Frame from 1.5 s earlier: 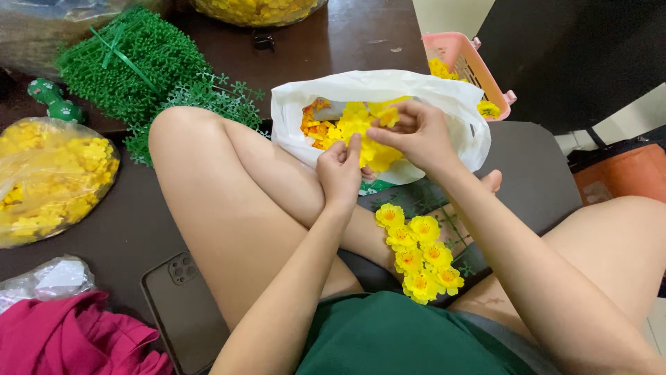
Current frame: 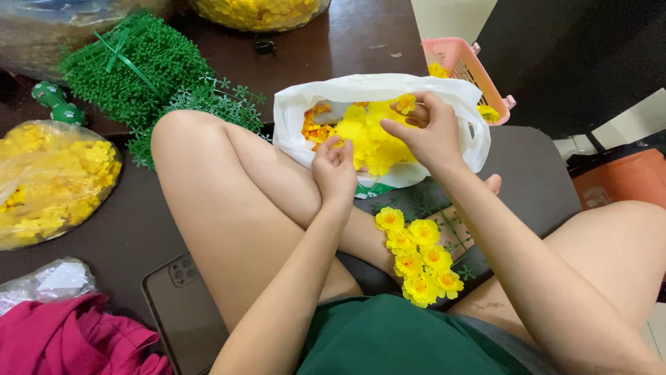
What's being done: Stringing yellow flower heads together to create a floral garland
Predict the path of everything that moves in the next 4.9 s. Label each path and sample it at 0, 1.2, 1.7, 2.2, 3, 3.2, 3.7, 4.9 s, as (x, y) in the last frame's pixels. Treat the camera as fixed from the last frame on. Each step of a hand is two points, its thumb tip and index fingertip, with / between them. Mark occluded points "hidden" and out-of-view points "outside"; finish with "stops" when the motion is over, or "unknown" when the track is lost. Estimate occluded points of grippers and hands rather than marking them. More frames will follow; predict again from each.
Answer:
small yellow flower head: (405, 104) (390, 131) (398, 129) (392, 135) (387, 138) (386, 138) (404, 138) (408, 140)
left hand: (348, 140)/(339, 139) (372, 148)/(358, 141) (372, 148)/(358, 137) (370, 153)/(357, 138) (365, 144)/(366, 151) (364, 144)/(369, 151) (352, 138)/(357, 146) (349, 137)/(350, 134)
right hand: (378, 123)/(400, 101) (374, 145)/(385, 130) (377, 142)/(390, 128) (383, 148)/(392, 134) (379, 151)/(384, 140) (378, 150)/(386, 140) (393, 154)/(402, 142) (399, 158)/(408, 145)

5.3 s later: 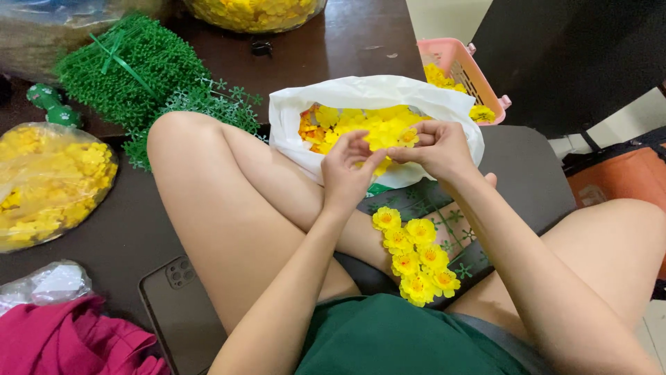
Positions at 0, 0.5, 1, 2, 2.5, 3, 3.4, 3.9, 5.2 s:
small yellow flower head: (408, 136) (392, 140) (382, 133) (409, 128) (392, 137) (396, 139) (401, 145) (445, 156) (432, 135)
left hand: (386, 151)/(366, 131) (371, 153)/(359, 139) (370, 146)/(365, 145) (365, 138)/(339, 123) (372, 149)/(356, 138) (369, 151)/(360, 141) (378, 149)/(375, 149) (371, 143)/(362, 146) (402, 128)/(388, 124)
right hand: (394, 156)/(405, 143) (382, 156)/(390, 142) (366, 163)/(375, 131) (392, 141)/(405, 130) (380, 153)/(390, 139) (386, 153)/(396, 144) (390, 158)/(400, 147) (426, 153)/(434, 147) (400, 156)/(425, 127)

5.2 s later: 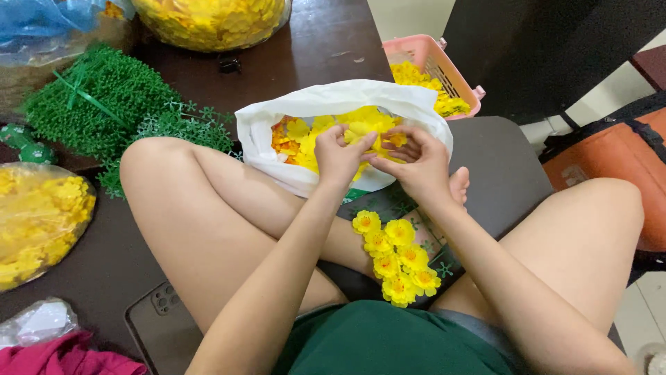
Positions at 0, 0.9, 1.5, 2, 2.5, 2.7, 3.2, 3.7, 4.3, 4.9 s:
small yellow flower head: (396, 139) (379, 150) (380, 153) (361, 135) (348, 139) (363, 133) (359, 136) (356, 144) (351, 150) (378, 129)
flat yellow fabric petal piece: (357, 132) (350, 151) (325, 166) (321, 162) (315, 161) (320, 163) (319, 164) (318, 165) (321, 165) (326, 165)
left hand: (368, 134)/(356, 130) (336, 135)/(356, 130) (313, 143)/(323, 153) (344, 150)/(335, 148) (334, 149)/(322, 150) (322, 145)/(324, 146) (318, 140)/(324, 146) (328, 143)/(324, 147) (328, 150)/(315, 152) (330, 153)/(331, 151)
right hand: (367, 162)/(389, 131) (354, 153)/(370, 147) (359, 155)/(370, 150) (341, 162)/(351, 133) (327, 163)/(336, 136) (348, 145)/(355, 130) (342, 150)/(350, 132) (343, 160)/(349, 142) (335, 171)/(342, 145) (359, 139)/(372, 122)

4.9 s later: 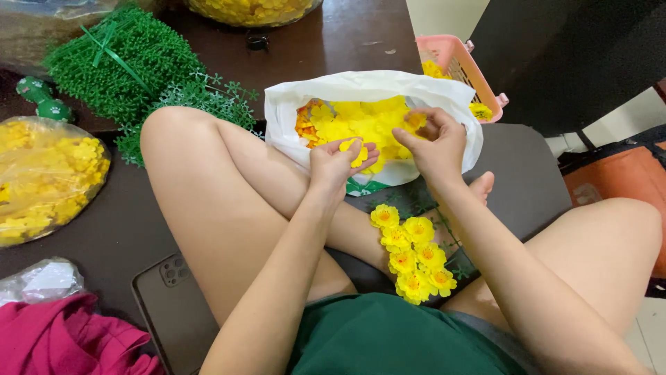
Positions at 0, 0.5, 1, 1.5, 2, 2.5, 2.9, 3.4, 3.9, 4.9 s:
small yellow flower head: (415, 121) (382, 140) (430, 119) (407, 134) (384, 131) (392, 124) (397, 113) (408, 105) (376, 132) hidden
flat yellow fabric petal piece: (354, 152) (345, 151) (345, 158) (341, 149) (346, 151) (343, 151) (344, 150) (347, 153) (342, 153) (340, 148)
left hand: (360, 140)/(360, 139) (366, 139)/(349, 139) (351, 131)/(354, 141) (341, 143)/(341, 134) (368, 146)/(351, 139) (364, 143)/(357, 143) (356, 142)/(354, 138) (348, 142)/(356, 137) (362, 142)/(352, 144) (338, 142)/(344, 134)
right hand: (394, 129)/(410, 112) (367, 155)/(375, 135) (412, 138)/(425, 112) (393, 135)/(385, 126) (364, 146)/(373, 124) (376, 132)/(389, 122) (373, 123)/(389, 104) (388, 121)/(402, 99) (360, 147)/(369, 130) (397, 146)/(416, 101)

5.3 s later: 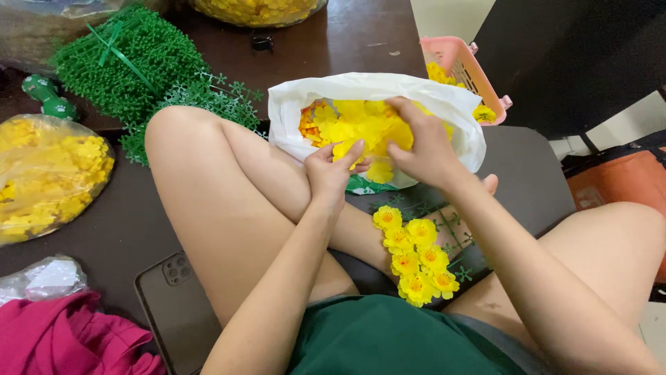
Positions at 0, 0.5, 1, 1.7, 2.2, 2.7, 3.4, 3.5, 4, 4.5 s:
small yellow flower head: hidden (398, 113) (391, 120) (382, 131) (386, 132) (401, 126) (385, 130) (382, 133) (389, 135) (384, 138)
left hand: (360, 142)/(353, 142) (335, 136)/(340, 133) (345, 183)/(345, 179) (356, 143)/(349, 135) (356, 136)/(354, 141) (355, 133)/(353, 130) (362, 148)/(349, 144) (365, 149)/(352, 144) (360, 145)/(350, 138) (353, 147)/(349, 138)
right hand: (392, 146)/(385, 101) (374, 131)/(393, 104) (378, 161)/(375, 119) (361, 149)/(369, 123) (371, 146)/(380, 131) (380, 138)/(392, 123) (367, 146)/(377, 122) (362, 143)/(370, 124) (374, 148)/(387, 133) (370, 152)/(381, 139)

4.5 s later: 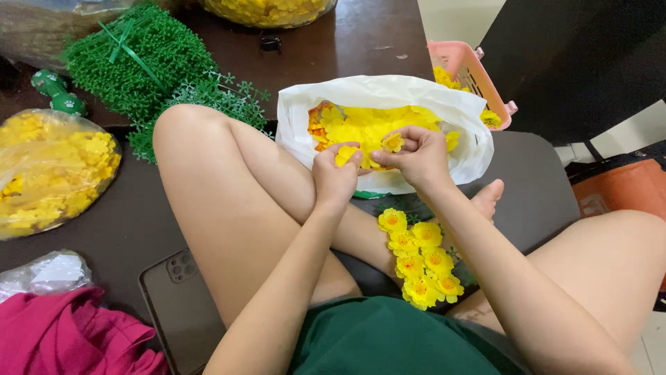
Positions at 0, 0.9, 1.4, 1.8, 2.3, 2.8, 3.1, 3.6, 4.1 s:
small yellow flower head: (392, 143) (420, 126) (418, 133) (423, 130) (390, 136) (394, 145) (389, 147) (432, 132) (444, 134)
flat yellow fabric petal piece: (347, 155) (338, 148) (344, 151) (349, 154) (356, 157) (356, 160) (353, 158) (364, 152) (386, 143)
left hand: (361, 152)/(357, 142) (336, 145)/(342, 136) (354, 144)/(352, 140) (369, 149)/(356, 147) (378, 164)/(362, 153) (374, 150)/(367, 150) (373, 152)/(363, 152) (365, 143)/(365, 146) (386, 130)/(380, 135)
right hand: (378, 156)/(389, 144) (403, 143)/(413, 120) (404, 148)/(413, 130) (412, 141)/(421, 128) (376, 147)/(384, 132) (371, 162)/(381, 139) (378, 165)/(385, 144) (414, 138)/(424, 127) (426, 142)/(438, 130)

